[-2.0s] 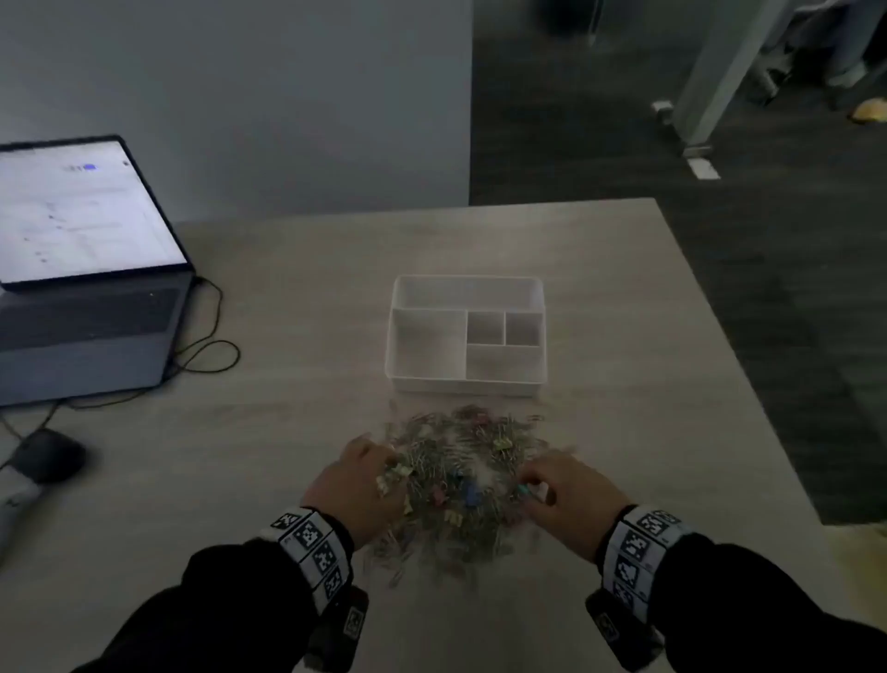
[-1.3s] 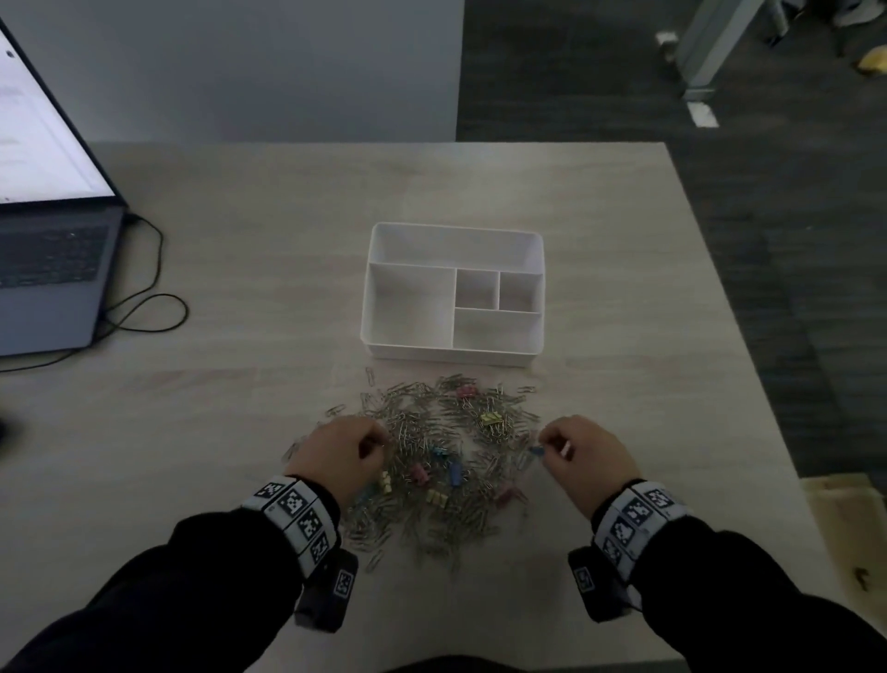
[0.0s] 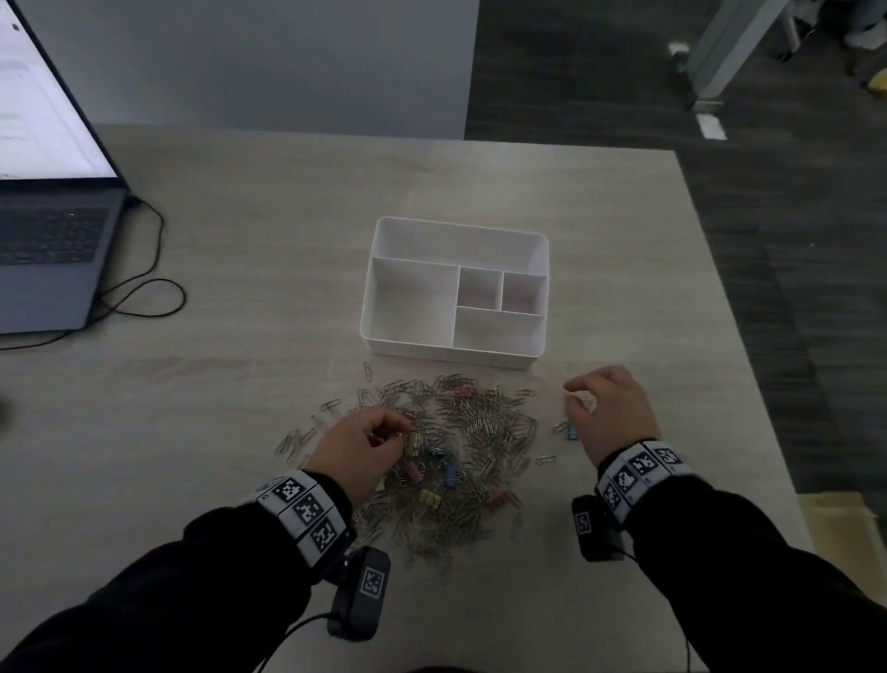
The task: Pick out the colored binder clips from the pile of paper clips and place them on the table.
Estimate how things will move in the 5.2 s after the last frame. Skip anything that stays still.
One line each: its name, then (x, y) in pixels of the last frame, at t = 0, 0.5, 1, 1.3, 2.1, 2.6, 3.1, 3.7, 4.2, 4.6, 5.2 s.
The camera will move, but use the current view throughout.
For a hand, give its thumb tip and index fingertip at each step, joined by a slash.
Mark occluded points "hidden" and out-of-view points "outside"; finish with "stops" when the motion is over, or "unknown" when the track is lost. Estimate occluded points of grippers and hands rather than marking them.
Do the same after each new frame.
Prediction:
yellow binder clip: (430, 498) (430, 498) (430, 498) (507, 471) (619, 463) stops
blue binder clip: (449, 475) (449, 475) (449, 475) (450, 478) (452, 486) (574, 452) (593, 453) (593, 453) (593, 453) (605, 434) (615, 408)
pink binder clip: (496, 498) (496, 498) (496, 498) (496, 498) (496, 498) (496, 498) (494, 493) (553, 475) (599, 461) stops
pink binder clip: (413, 473) (413, 473) hidden hidden hidden hidden hidden hidden (506, 502) (605, 466) (611, 467)
left hand: (402, 437)/(413, 433) (383, 443)/(393, 439) (435, 458)/(432, 450) (458, 470)/(456, 467) (426, 484)/(430, 478) (421, 481)/(417, 481) (427, 471)/(424, 470) (458, 474)/(454, 467) (491, 505)/(492, 496) (442, 472)/(444, 476) (391, 459)/(396, 464)
right hand: (571, 399)/(566, 391) (493, 402)/(481, 385) (499, 448)/(495, 420) (501, 484)/(493, 462) (458, 483)/(455, 480) (583, 456)/(576, 446) (490, 499)/(481, 479) (590, 461)/(596, 461) (491, 512)/(497, 496) (592, 472)/(583, 447) (547, 459)/(546, 420)

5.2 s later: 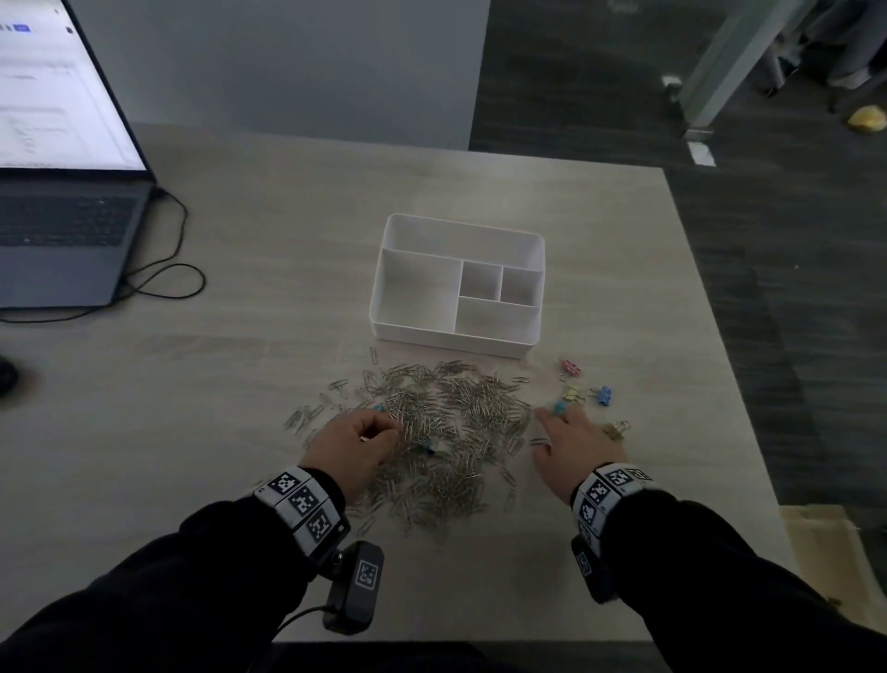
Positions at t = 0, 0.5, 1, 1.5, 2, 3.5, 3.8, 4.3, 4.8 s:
teal binder clip: (423, 450) (427, 449) (429, 447) (472, 445) hidden (573, 445) stops
yellow binder clip: (363, 432) (362, 434) (382, 457) (404, 433) hidden (576, 410) (576, 410) (576, 410) hidden
left hand: (395, 430)/(400, 435) (359, 442)/(350, 414) (380, 456)/(390, 435) (394, 432)/(398, 432) (468, 454)/(474, 448) (366, 423)/(368, 425) (359, 427)/(358, 425) (416, 450)/(418, 444) (379, 437)/(383, 434)
right hand: (539, 439)/(539, 405) (436, 451)/(433, 429) (439, 441)/(432, 436) (481, 440)/(467, 437) (465, 438)/(460, 445) (453, 450)/(450, 441) (421, 447)/(415, 433) (442, 457)/(446, 451) (570, 447)/(563, 423)

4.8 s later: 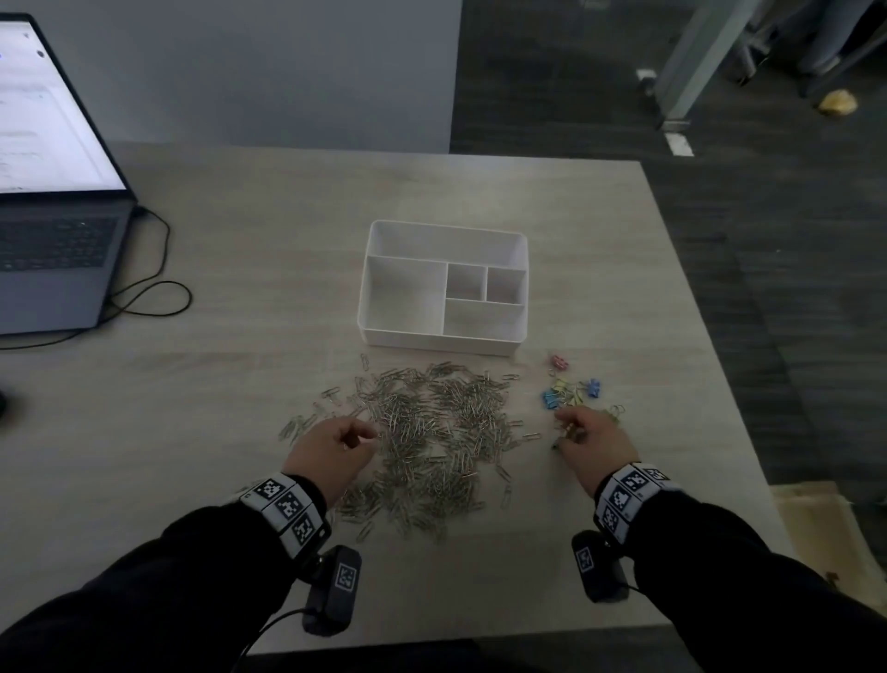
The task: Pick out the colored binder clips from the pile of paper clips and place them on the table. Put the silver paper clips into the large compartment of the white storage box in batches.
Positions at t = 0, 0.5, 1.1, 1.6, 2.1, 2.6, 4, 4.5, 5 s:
bunch of silver paper clips: (432, 441) (432, 441) (424, 445) (424, 438) (425, 436) (408, 372) (413, 446) stops
left hand: (373, 443)/(376, 439) (345, 460)/(346, 450) (359, 497)/(326, 436) (385, 469)/(391, 387) (393, 433)/(405, 416) (386, 361)/(389, 354) (367, 401)/(379, 368) (377, 468)/(374, 375) (380, 439)/(401, 406)
right hand: (562, 440)/(553, 417) (578, 431)/(571, 409) (481, 487)/(478, 427) (454, 458)/(464, 392) (446, 435)/(441, 427) (421, 363)/(418, 355) (435, 417)/(437, 369) (429, 454)/(449, 381) (423, 447)/(417, 415)

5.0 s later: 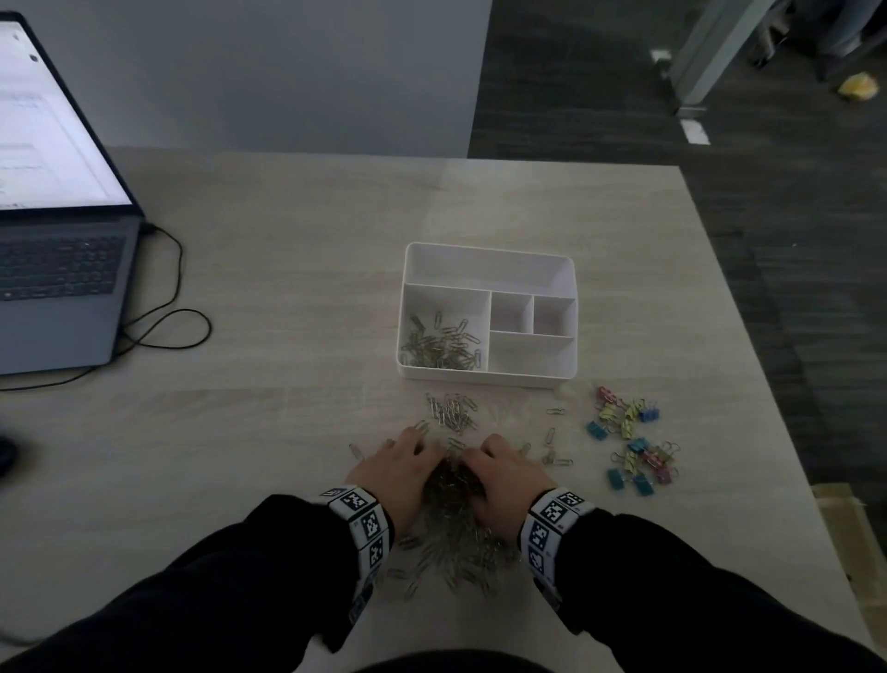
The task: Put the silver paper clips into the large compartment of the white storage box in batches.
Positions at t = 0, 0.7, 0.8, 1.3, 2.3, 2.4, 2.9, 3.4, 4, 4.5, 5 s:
bunch of silver paper clips: (452, 488) (446, 420) (444, 394) (440, 329) (446, 501) (454, 503) (460, 512) (456, 513) (459, 516) (458, 518) (455, 498)
left hand: (424, 486)/(443, 449) (428, 420)/(432, 418) (429, 388)/(431, 388) (431, 312)/(436, 307) (428, 501)/(429, 439) (418, 499)/(421, 439) (420, 518)/(414, 456) (410, 578)/(365, 515) (409, 596)/(360, 600) (427, 599)/(427, 621) (442, 554)/(452, 556)
right hand: (471, 495)/(460, 458) (462, 426)/(457, 422) (459, 400)/(456, 397) (455, 328)/(447, 322) (473, 497)/(441, 452) (496, 481)/(477, 435) (519, 491)/(508, 445) (519, 518)/(535, 459) (517, 564)/(523, 492) (507, 570)/(513, 568) (476, 554)/(466, 537)

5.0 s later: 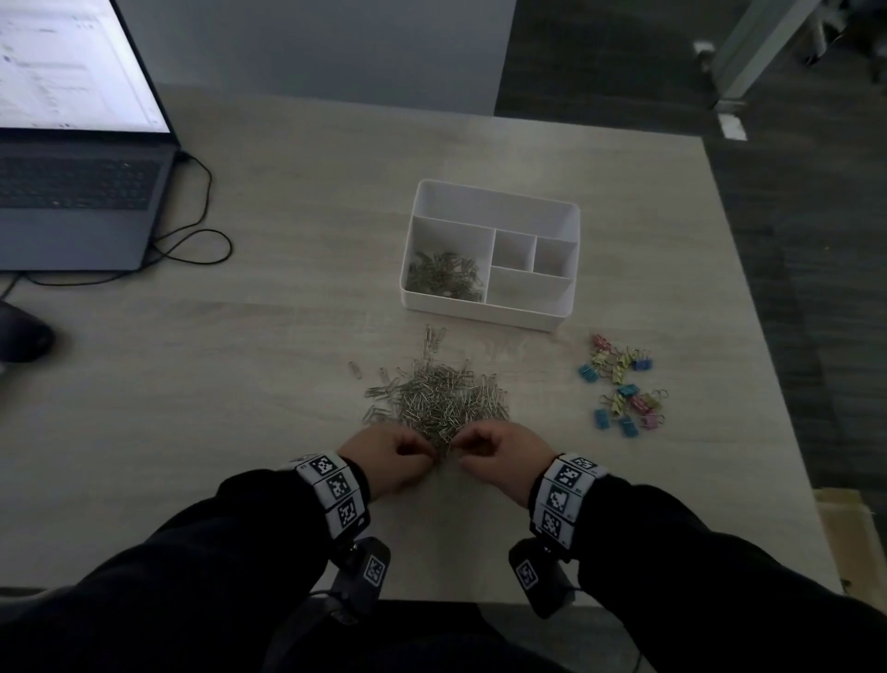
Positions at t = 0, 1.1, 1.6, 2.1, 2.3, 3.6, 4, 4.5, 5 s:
bunch of silver paper clips: (443, 412) (442, 401) (444, 349) (446, 246) (445, 254) (421, 428) (449, 429) (436, 426) (440, 423)
left hand: (427, 462)/(435, 463) (426, 413)/(437, 397) (428, 347)/(429, 345) (438, 238)/(437, 238) (441, 237)/(443, 233) (379, 415)/(396, 383) (422, 405)/(426, 350) (403, 452)/(380, 369) (430, 444)/(432, 392)
right hand: (458, 463)/(450, 447) (459, 410)/(451, 399) (457, 358)/(458, 353) (458, 255)/(459, 253) (457, 253)/(456, 248) (462, 438)/(438, 388) (489, 433)/(482, 379) (471, 462)/(490, 390) (454, 441)/(446, 402)

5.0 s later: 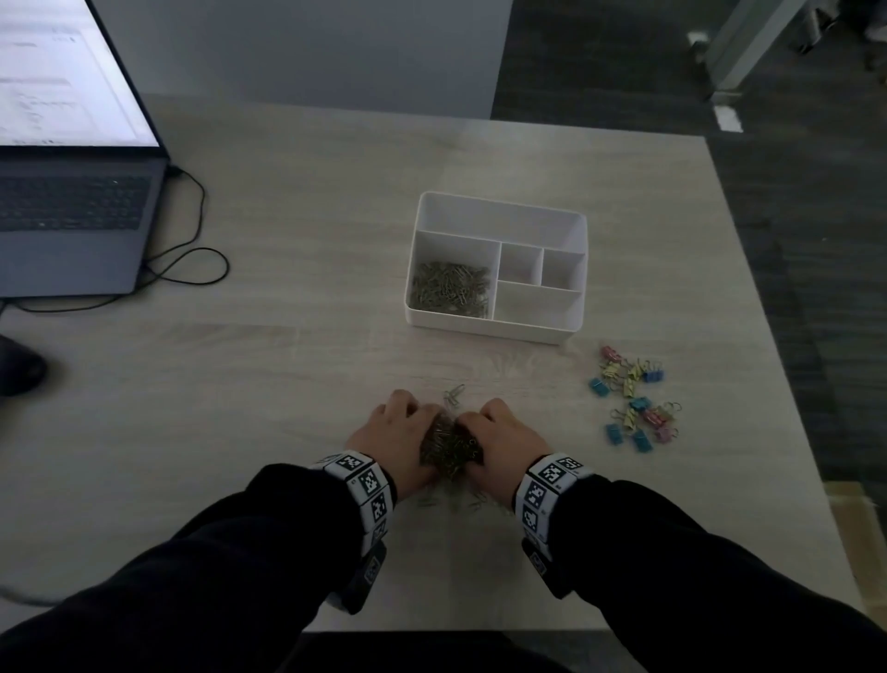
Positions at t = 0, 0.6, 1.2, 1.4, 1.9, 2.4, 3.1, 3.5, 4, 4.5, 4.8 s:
bunch of silver paper clips: (450, 445) (444, 426) (446, 345) (446, 292) (454, 278) (451, 445) (444, 459) (461, 458) (458, 461) (455, 442) (454, 431)
left hand: (441, 468)/(441, 413) (422, 429)/(435, 415) (436, 343)/(439, 339) (435, 291)/(440, 286) (437, 260)/(435, 247) (399, 331)/(403, 332) (354, 452)/(347, 401) (417, 464)/(429, 424) (426, 509)/(418, 402) (446, 457)/(449, 423) (438, 441)/(442, 429)
right hand: (465, 465)/(456, 422) (466, 428)/(462, 418) (468, 364)/(458, 354) (463, 317)/(458, 307) (472, 285)/(465, 272) (470, 342)/(462, 342) (488, 439)/(476, 408) (474, 482)/(486, 424) (472, 510)/(493, 413) (465, 460)/(462, 431) (467, 444)/(462, 435)

